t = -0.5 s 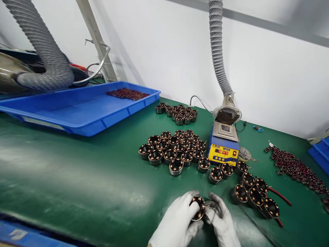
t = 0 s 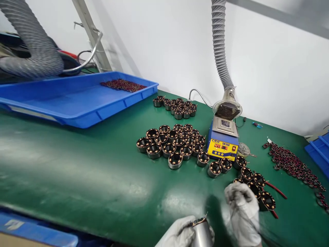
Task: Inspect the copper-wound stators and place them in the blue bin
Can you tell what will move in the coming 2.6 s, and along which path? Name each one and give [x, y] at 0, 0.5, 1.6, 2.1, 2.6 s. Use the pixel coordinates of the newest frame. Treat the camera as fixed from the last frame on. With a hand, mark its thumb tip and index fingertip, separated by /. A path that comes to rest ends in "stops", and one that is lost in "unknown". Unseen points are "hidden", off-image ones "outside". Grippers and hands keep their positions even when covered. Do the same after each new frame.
copper-wound stator: [197, 208] [199, 217] [204, 212] [200, 219] [196, 212]
right hand: [231, 197]/[230, 200] [205, 213]/[195, 209] [213, 198]/[193, 201] [206, 207]/[190, 210] [184, 224]/[196, 207]

